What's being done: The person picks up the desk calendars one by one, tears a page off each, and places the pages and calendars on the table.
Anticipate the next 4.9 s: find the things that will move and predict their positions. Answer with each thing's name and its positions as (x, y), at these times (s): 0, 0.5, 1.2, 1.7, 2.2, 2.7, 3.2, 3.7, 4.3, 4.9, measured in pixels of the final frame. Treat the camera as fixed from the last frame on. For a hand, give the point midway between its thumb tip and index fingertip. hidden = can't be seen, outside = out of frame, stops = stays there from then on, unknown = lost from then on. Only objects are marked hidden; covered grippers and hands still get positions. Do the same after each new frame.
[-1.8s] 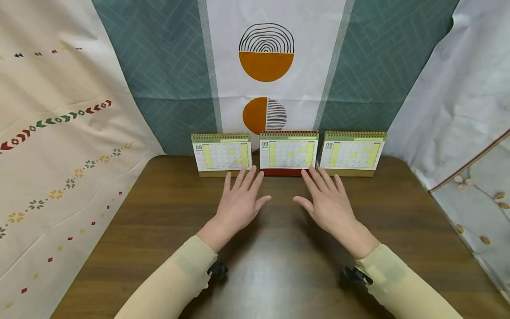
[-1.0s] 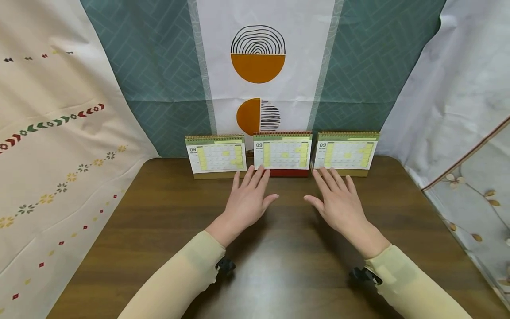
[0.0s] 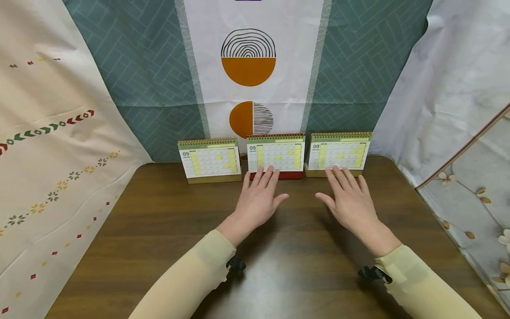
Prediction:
desk calendar with tan base: (338, 154) (338, 154) (338, 154) (338, 154) (338, 154) (338, 154) (338, 154) (338, 154) (340, 155) (345, 163)
September calendar page: (338, 152) (338, 152) (338, 152) (338, 152) (338, 152) (338, 152) (338, 152) (338, 152) (340, 154) (345, 161)

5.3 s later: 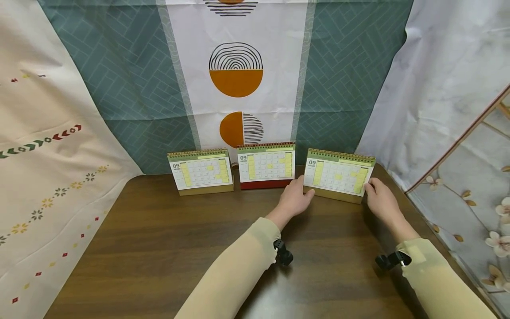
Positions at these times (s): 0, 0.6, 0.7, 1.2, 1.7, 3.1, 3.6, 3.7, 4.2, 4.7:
desk calendar with tan base: (338, 175) (338, 182) (339, 184) (329, 186) (308, 187) (264, 184) (260, 182) (258, 180) (255, 177) (255, 176)
September calendar page: (338, 174) (338, 180) (339, 181) (329, 183) (308, 183) (264, 179) (260, 177) (257, 174) (255, 171) (255, 171)
left hand: (306, 183) (305, 188) (304, 189) (294, 195) (273, 197) (239, 202) (235, 201) (233, 200) stops
right hand: (364, 184) (369, 192) (369, 192) (359, 195) (340, 191) (296, 179) (291, 176) (288, 178) stops

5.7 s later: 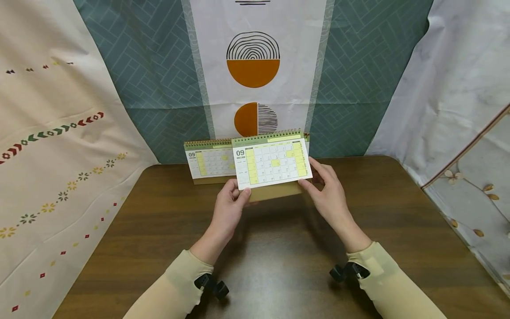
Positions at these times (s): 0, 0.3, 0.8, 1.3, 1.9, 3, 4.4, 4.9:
desk calendar with tan base: (272, 166) (273, 166) (275, 169) (276, 171) stops
right hand: (302, 170) (302, 170) (303, 170) (304, 168) (304, 168) (306, 167) (282, 177) (259, 177)

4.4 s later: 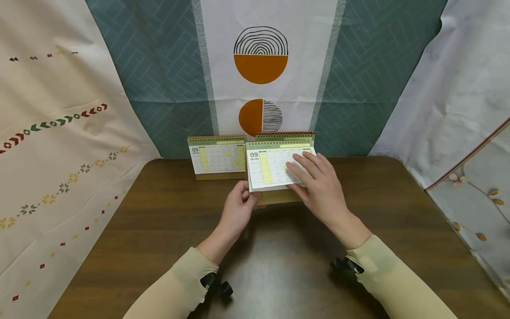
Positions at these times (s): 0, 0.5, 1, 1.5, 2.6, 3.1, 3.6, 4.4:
desk calendar with tan base: (281, 172) (283, 173) (282, 173) (285, 173) (286, 178) (288, 179) stops
September calendar page: (281, 166) (285, 163) (286, 156) (294, 152) (294, 144) (301, 142) (305, 142) (348, 133)
right hand: (287, 175) (265, 175) (267, 161) (278, 154) (301, 138) (306, 126) (310, 121) (361, 105)

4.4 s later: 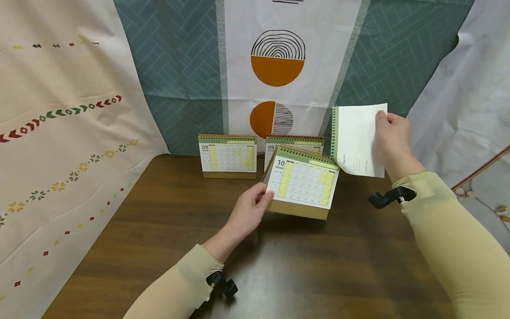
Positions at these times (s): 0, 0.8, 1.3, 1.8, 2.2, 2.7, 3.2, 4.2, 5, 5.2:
desk calendar with tan base: (301, 183) (307, 185) (312, 184) (304, 183) (301, 181) (297, 178) stops
September calendar page: (360, 140) (379, 146) (401, 155) (424, 164) (418, 183) (397, 195) (391, 211) (399, 226) (407, 232) (407, 232)
right hand: (375, 114) (401, 124) unknown

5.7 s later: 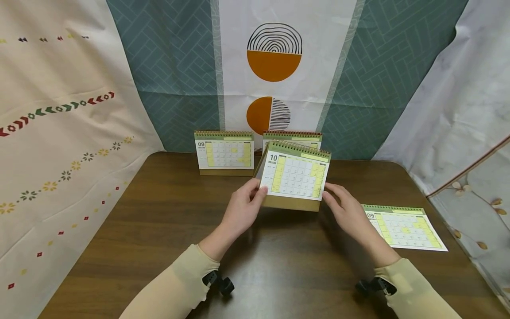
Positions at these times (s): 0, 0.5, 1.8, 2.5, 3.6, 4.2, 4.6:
desk calendar with tan base: (295, 175) (296, 177) (317, 188) (336, 186) (357, 177) (360, 173) (360, 169)
left hand: (265, 191) (266, 192) (282, 201) (300, 198) (322, 185) (325, 179) (330, 180)
right hand: (321, 189) (318, 192) (342, 196) (362, 194) (383, 186) (385, 181) (385, 178)

